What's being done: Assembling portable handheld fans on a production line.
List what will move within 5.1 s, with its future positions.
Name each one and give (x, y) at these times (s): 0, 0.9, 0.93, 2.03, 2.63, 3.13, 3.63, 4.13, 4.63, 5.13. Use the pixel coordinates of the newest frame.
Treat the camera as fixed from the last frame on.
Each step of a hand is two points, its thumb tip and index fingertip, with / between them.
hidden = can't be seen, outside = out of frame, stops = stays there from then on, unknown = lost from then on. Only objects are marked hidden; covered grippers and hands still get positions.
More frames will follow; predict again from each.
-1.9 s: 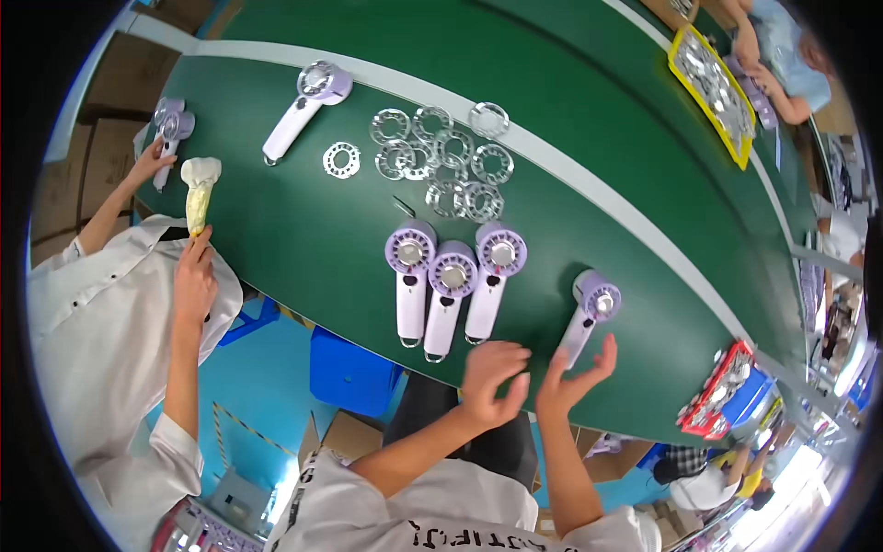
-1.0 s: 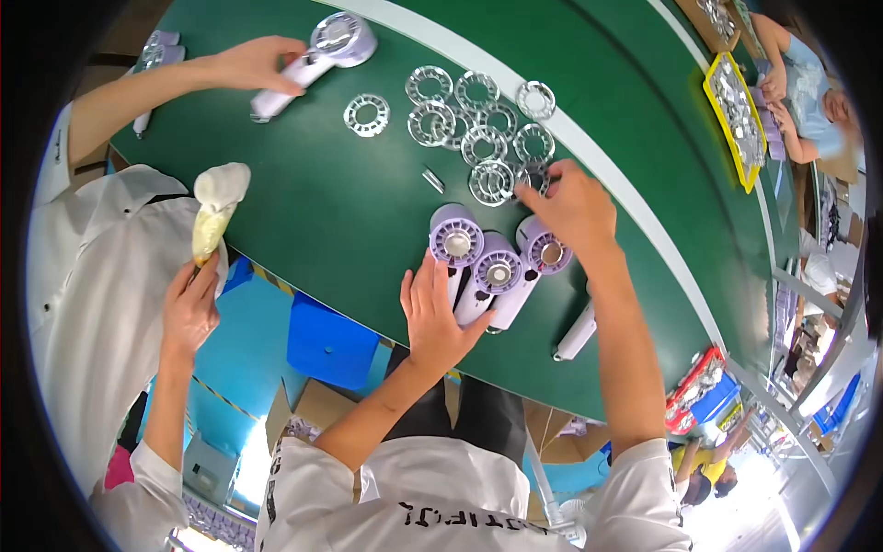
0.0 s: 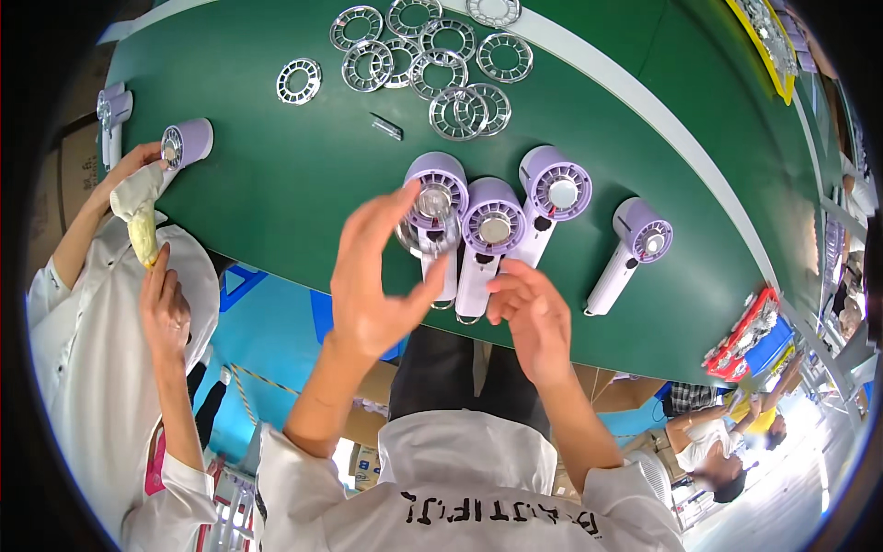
chrome ring grille: (428, 229) (433, 205) (430, 206) (436, 201) (439, 199) (438, 211) (433, 213) (437, 206) (445, 215) (445, 206)
left hand: (435, 253)/(413, 191) (427, 235)/(429, 170) (427, 236)/(428, 170) (447, 233)/(428, 168) (454, 235)/(433, 170) (457, 241)/(433, 169) (454, 243)/(430, 165) (411, 219)/(408, 165) (427, 230)/(427, 181) (424, 220)/(431, 174)
right hand: (543, 299)/(501, 259) (513, 308)/(516, 272) (506, 299)/(512, 263) (467, 195)/(472, 178) (478, 198)/(476, 177) (529, 208)/(535, 175) (522, 246)/(528, 216) (478, 205)/(476, 171) (459, 257)/(454, 198) (460, 242)/(460, 190)

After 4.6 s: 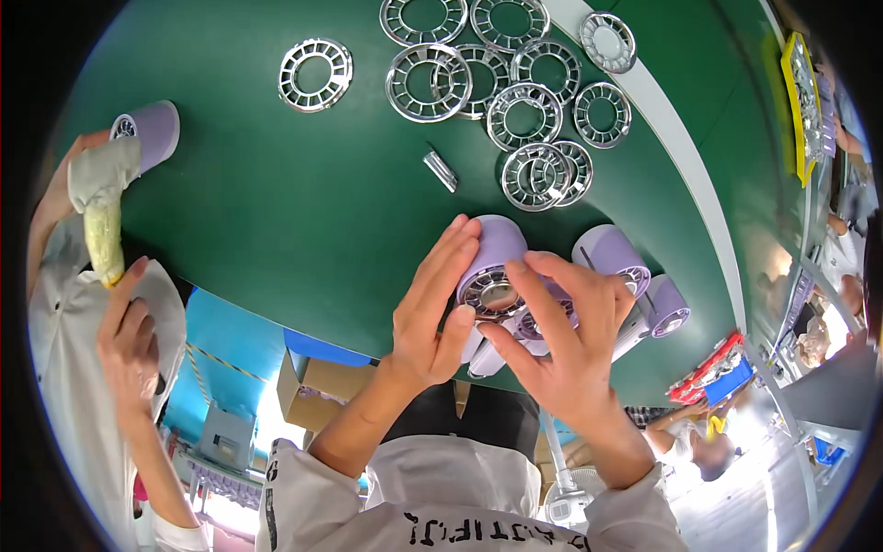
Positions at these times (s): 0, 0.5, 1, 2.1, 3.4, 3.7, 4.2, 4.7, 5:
purple and white handheld fan: (488, 283) (497, 281) (502, 276) (499, 279) (374, 270) stops
purple and white handheld fan: (524, 328) (524, 328) (524, 328) (524, 328) (524, 328) (524, 328) (529, 307) stops
chrome ring grille: (495, 293) (502, 288) (504, 285) (501, 283) (376, 272) stops
chrome ring grille: (535, 177) (535, 177) (535, 177) (535, 177) (528, 172) (615, 206) (555, 329) (544, 316) (543, 314)
left hand: (465, 300)/(468, 235) (465, 291)/(476, 229) (478, 268)/(494, 222) (475, 258)/(498, 226) (294, 357)/(260, 296) (519, 365)/(513, 318) (533, 325)/(535, 266) stops
right hand: (493, 328)/(506, 271) (499, 315)/(518, 266) (507, 315)/(523, 255) (498, 315)/(516, 252) (514, 210)/(569, 147) (579, 248)/(645, 180) (513, 345)/(588, 308) (496, 324)/(581, 300) (492, 318)/(576, 294)

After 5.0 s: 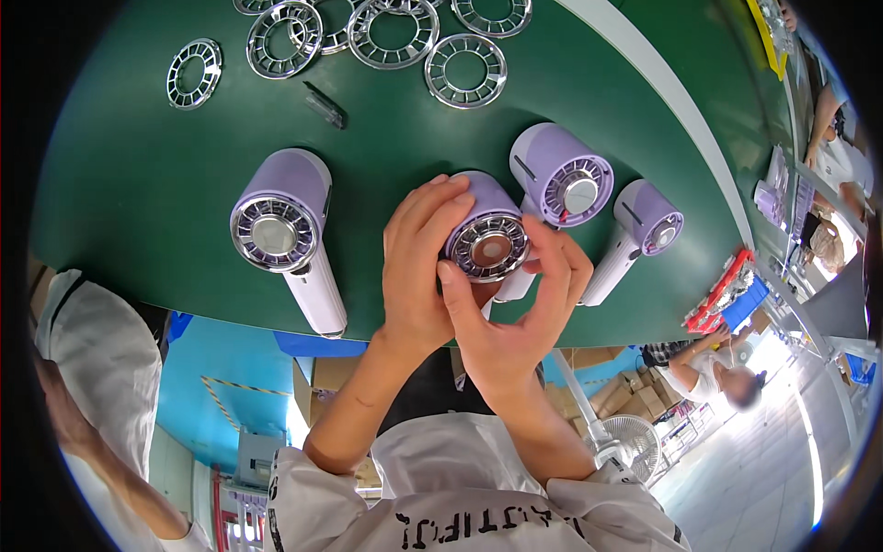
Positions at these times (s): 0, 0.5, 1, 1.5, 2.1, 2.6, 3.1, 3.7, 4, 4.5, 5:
purple and white handheld fan: (483, 248) (483, 250) (485, 243) (488, 240) (498, 230) (499, 231) (499, 238) (491, 259) (487, 256) (487, 259) (475, 279)
chrome ring grille: (490, 247) (490, 251) (490, 244) (492, 248) (491, 251) (490, 253) (490, 250) (472, 252) (468, 252) (467, 251) (461, 234)
left hand: (495, 265)/(466, 199) (501, 269)/(471, 199) (470, 282)/(471, 196) (464, 237)/(472, 189) (462, 238)/(484, 194) (461, 235)/(485, 198) (458, 233)/(483, 201) (440, 234)/(466, 196) (435, 233)/(459, 196) (431, 236)/(455, 196) (431, 219)/(457, 181)
right hand: (441, 267)/(527, 218) (459, 285)/(525, 219) (460, 273)/(525, 213) (465, 277)/(531, 220) (464, 278)/(525, 218) (463, 281)/(524, 224) (461, 280)/(523, 221) (502, 266)/(499, 237) (504, 257)/(495, 236) (506, 238)/(494, 244) (499, 214)/(488, 223)

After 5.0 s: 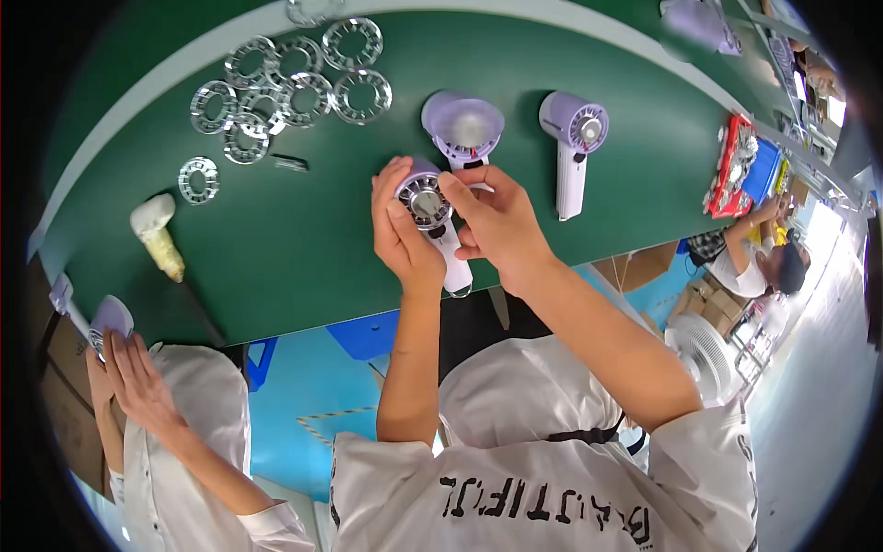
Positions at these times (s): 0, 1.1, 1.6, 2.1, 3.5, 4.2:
chrome ring grille: (425, 201) (424, 184) (414, 183) (421, 186) (412, 192) (409, 200)
right hand: (443, 176)/(449, 186) (434, 214)/(443, 163) (421, 214)/(429, 162) (444, 192)/(435, 168) (432, 193)/(426, 174) (428, 197)/(420, 181)

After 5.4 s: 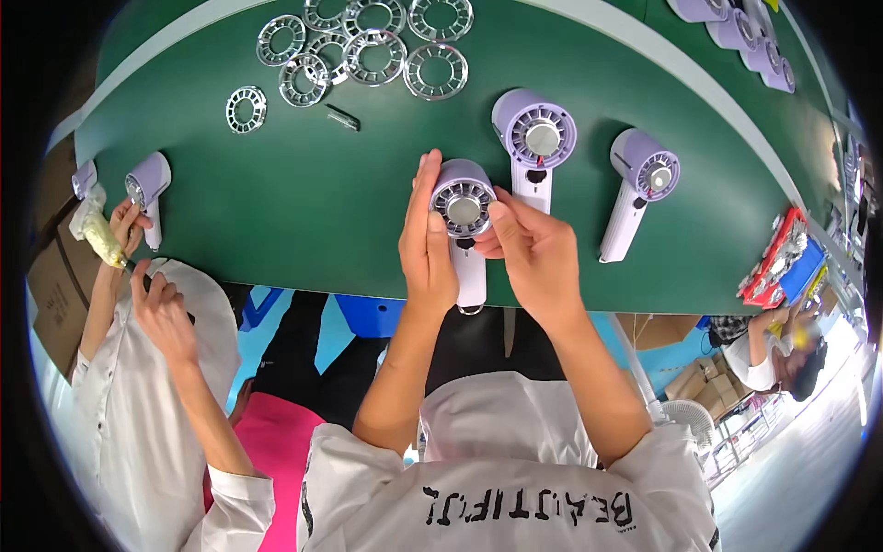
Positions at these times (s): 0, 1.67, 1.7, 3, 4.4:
purple and white handheld fan: (465, 232) (370, 212) stops
purple and white handheld fan: (533, 159) (530, 224) (529, 224) (524, 229) (532, 215)
chrome ring grille: (464, 208) (350, 193) stops
chrome ring grille: (436, 70) (446, 78) (450, 80) (536, 219) (533, 210)
left hand: (436, 213)/(432, 162) (552, 211)/(495, 174) (553, 212)/(496, 175) (504, 226)/(509, 176) (506, 207)/(514, 165)
right hand: (490, 209)/(485, 195) (453, 109)/(444, 39) (460, 102)/(452, 36) (540, 246)/(544, 190) (567, 195)/(541, 164)

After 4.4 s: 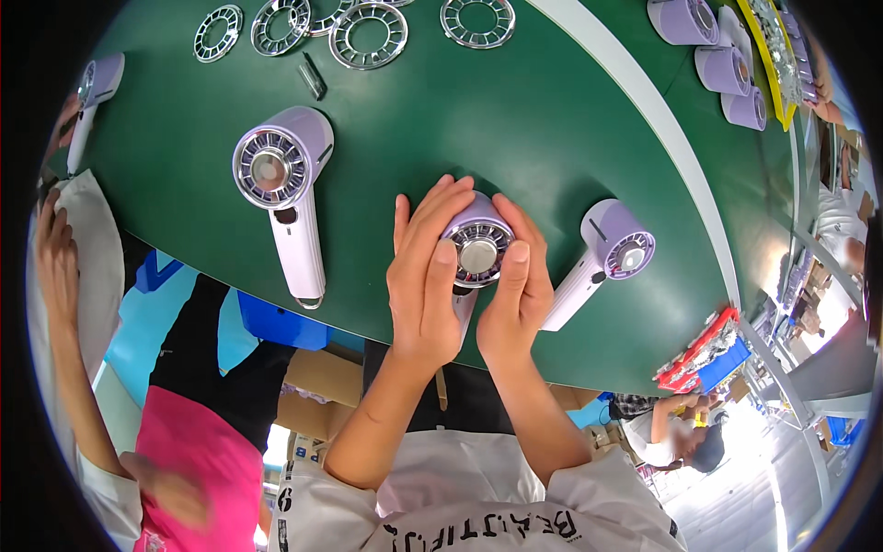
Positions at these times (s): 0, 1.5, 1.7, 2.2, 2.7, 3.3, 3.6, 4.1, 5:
chrome ring grille: (477, 254) (480, 262) (475, 267) (476, 257) (477, 259) (480, 264) (478, 263) (481, 265) (537, 331)
left hand: (446, 243)/(469, 197) (456, 253)/(469, 214) (449, 252)/(465, 217) (445, 242)/(461, 204) (441, 250)/(460, 203) (456, 310)/(432, 270) (463, 306)/(451, 286) (451, 286)/(458, 251) (465, 274)/(450, 220)
right hand: (519, 247)/(498, 205) (487, 237)/(476, 211) (499, 245)/(475, 213) (509, 246)/(476, 205) (517, 246)/(478, 206) (528, 275)/(524, 259) (501, 270)/(510, 275) (509, 265)/(523, 258) (507, 306)/(497, 274)

